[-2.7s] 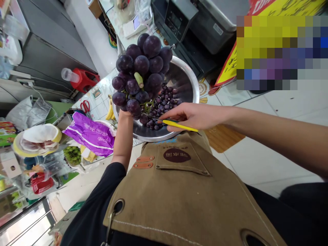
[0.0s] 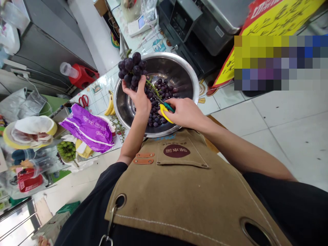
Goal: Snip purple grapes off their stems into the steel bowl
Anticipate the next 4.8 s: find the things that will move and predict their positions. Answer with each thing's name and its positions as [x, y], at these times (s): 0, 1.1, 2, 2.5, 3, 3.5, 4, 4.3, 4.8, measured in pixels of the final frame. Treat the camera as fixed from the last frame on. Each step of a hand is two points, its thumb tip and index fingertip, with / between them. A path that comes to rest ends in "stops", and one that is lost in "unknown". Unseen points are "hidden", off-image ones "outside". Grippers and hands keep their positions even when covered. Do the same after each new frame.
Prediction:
bunch of purple grapes on a green stem: [133, 72] [137, 74] [147, 74] [144, 77] [139, 86] [141, 98] [142, 99] [139, 102] [145, 105]
scissors with yellow and green handles: [162, 105] [164, 107] [178, 109] [181, 116] [173, 108] [156, 71] [134, 54] [140, 51] [167, 118]
left hand: [139, 74]/[125, 75] [143, 77]/[132, 73] [139, 76]/[153, 74] [135, 80]/[149, 77] [132, 89]/[149, 85] [130, 93]/[146, 91] [138, 104]/[129, 97] [138, 90]/[135, 94] [143, 94]/[141, 96]
right hand: [159, 111]/[163, 109] [163, 111]/[164, 111] [177, 116]/[173, 116] [176, 129]/[178, 122] [161, 111]/[165, 105] [143, 100]/[145, 90] [126, 90]/[126, 68] [119, 85]/[140, 65] [165, 120]/[151, 126]

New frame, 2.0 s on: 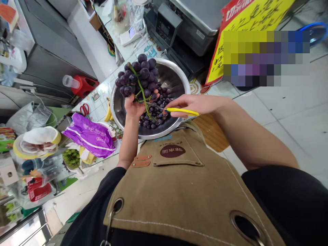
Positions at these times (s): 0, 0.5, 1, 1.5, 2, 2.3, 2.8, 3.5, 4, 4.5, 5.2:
bunch of purple grapes on a green stem: [137, 80] [135, 84] [132, 92] [134, 103] [133, 104] [130, 107] [136, 109] [141, 115] [140, 111] [136, 110] [132, 111]
scissors with yellow and green handles: [169, 110] [173, 117] [164, 109] [143, 78] [120, 65] [122, 64] [157, 120] [153, 118] [155, 119] [171, 123] [163, 123]
left hand: [130, 83]/[144, 79] [127, 87]/[140, 82] [126, 95]/[142, 89] [125, 99]/[140, 96] [130, 109]/[122, 103] [129, 96]/[127, 100] [133, 99]/[132, 101] [139, 109]/[139, 110] [135, 109]/[134, 109] [120, 108]/[123, 110] [112, 102]/[119, 110]
right hand: [167, 117]/[166, 118] [170, 129]/[172, 122] [154, 114]/[157, 108] [134, 104]/[136, 95] [117, 97]/[115, 78] [107, 94]/[125, 75] [153, 122]/[144, 128] [140, 120]/[147, 127] [151, 116]/[147, 130] [163, 137]/[166, 129] [161, 133]/[164, 130]

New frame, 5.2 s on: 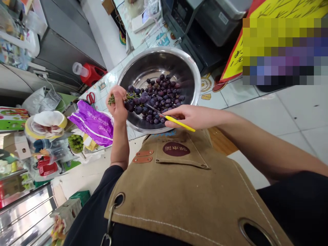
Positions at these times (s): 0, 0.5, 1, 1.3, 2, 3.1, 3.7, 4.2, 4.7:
bunch of purple grapes on a green stem: [134, 101] [138, 104] [144, 104] [143, 104] [138, 101] [136, 103] [140, 103] [142, 96] [140, 95]
scissors with yellow and green handles: [166, 117] [164, 118] [164, 116] [163, 117] [169, 110] [161, 119] [164, 115] [166, 113] [161, 106]
left hand: [114, 89]/[122, 99] [121, 96]/[127, 103] [131, 98]/[136, 105] [129, 98]/[135, 104] [119, 93]/[126, 102] [105, 97]/[119, 102] [124, 90]/[127, 103] [133, 82]/[136, 94] [146, 79]/[133, 86]
right hand: [162, 126]/[166, 125] [160, 130]/[173, 129] [155, 127]/[177, 126] [156, 127]/[173, 126] [160, 115]/[172, 120] [155, 129]/[165, 129] [162, 127]/[166, 123] [164, 122]/[169, 119] [156, 113]/[164, 111]

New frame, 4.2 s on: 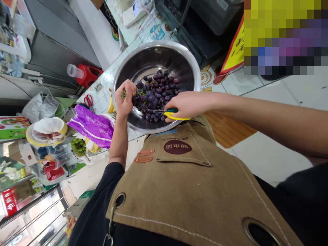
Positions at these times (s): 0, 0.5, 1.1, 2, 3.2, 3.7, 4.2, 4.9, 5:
bunch of purple grapes on a green stem: [139, 98] [138, 96] [138, 94] hidden [156, 96] [154, 97] [148, 97] [139, 97] [138, 97]
scissors with yellow and green handles: [166, 112] [160, 106] [150, 108] [166, 106] [169, 110] [171, 113] [169, 113] [162, 113] [161, 113]
left hand: [129, 85]/[133, 96] [143, 79]/[129, 88] [129, 69]/[125, 84] unknown
right hand: [164, 122]/[170, 117] [155, 114]/[163, 111] [141, 114]/[149, 116] [161, 115]/[161, 105] [161, 116]/[166, 111] [165, 120]/[173, 116] [162, 121]/[167, 121] [158, 120]/[160, 120] [158, 121]/[160, 120]

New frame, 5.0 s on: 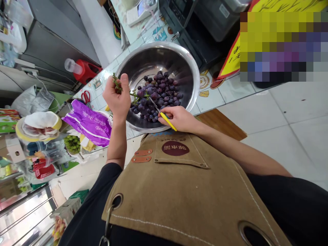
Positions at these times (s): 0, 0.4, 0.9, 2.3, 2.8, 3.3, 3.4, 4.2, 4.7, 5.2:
bunch of purple grapes on a green stem: [139, 94] [138, 93] [138, 94] [140, 92] [139, 92] [140, 91] [141, 91] [147, 91] [143, 90] [145, 87]
scissors with yellow and green handles: [160, 113] [160, 115] [158, 112] [156, 109] [163, 115] [158, 112] [157, 110] [159, 107] [162, 106] [158, 106]
left hand: [122, 75]/[126, 81] [111, 74]/[118, 79] [115, 77]/[121, 83] [120, 73]/[124, 85] [119, 72]/[123, 85] [124, 69]/[124, 82] [129, 69]/[126, 84] [143, 71]/[134, 86] [135, 60]/[127, 78] [140, 62]/[130, 77]
right hand: [157, 120]/[158, 120] [158, 123]/[156, 115] [155, 118]/[156, 114] [150, 116]/[154, 113] [161, 121]/[164, 119] [156, 120]/[158, 112] [156, 118]/[158, 110] [160, 112]/[161, 112] [163, 111]/[166, 102] [161, 109]/[162, 106]

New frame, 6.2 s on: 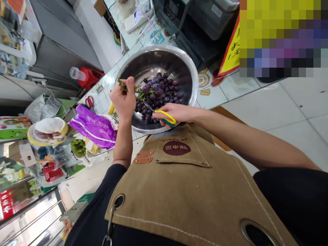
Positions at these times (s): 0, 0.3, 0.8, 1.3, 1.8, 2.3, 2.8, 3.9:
scissors with yellow and green handles: [155, 112] [153, 112] [155, 113] [155, 115] [152, 112] [154, 116] [157, 114] [164, 118]
left hand: [130, 74]/[135, 88] [131, 73]/[135, 89] [139, 74]/[133, 87] [138, 71]/[129, 84] [141, 72]/[132, 84] [140, 74]/[133, 84] [140, 72]/[133, 83] [147, 75]/[138, 84]
right hand: [147, 118]/[158, 123] [143, 119]/[156, 122] [147, 120]/[160, 122] [148, 123]/[158, 123] [142, 119]/[157, 121] [147, 124]/[159, 125] [153, 125]/[165, 123] [158, 128]/[168, 126]

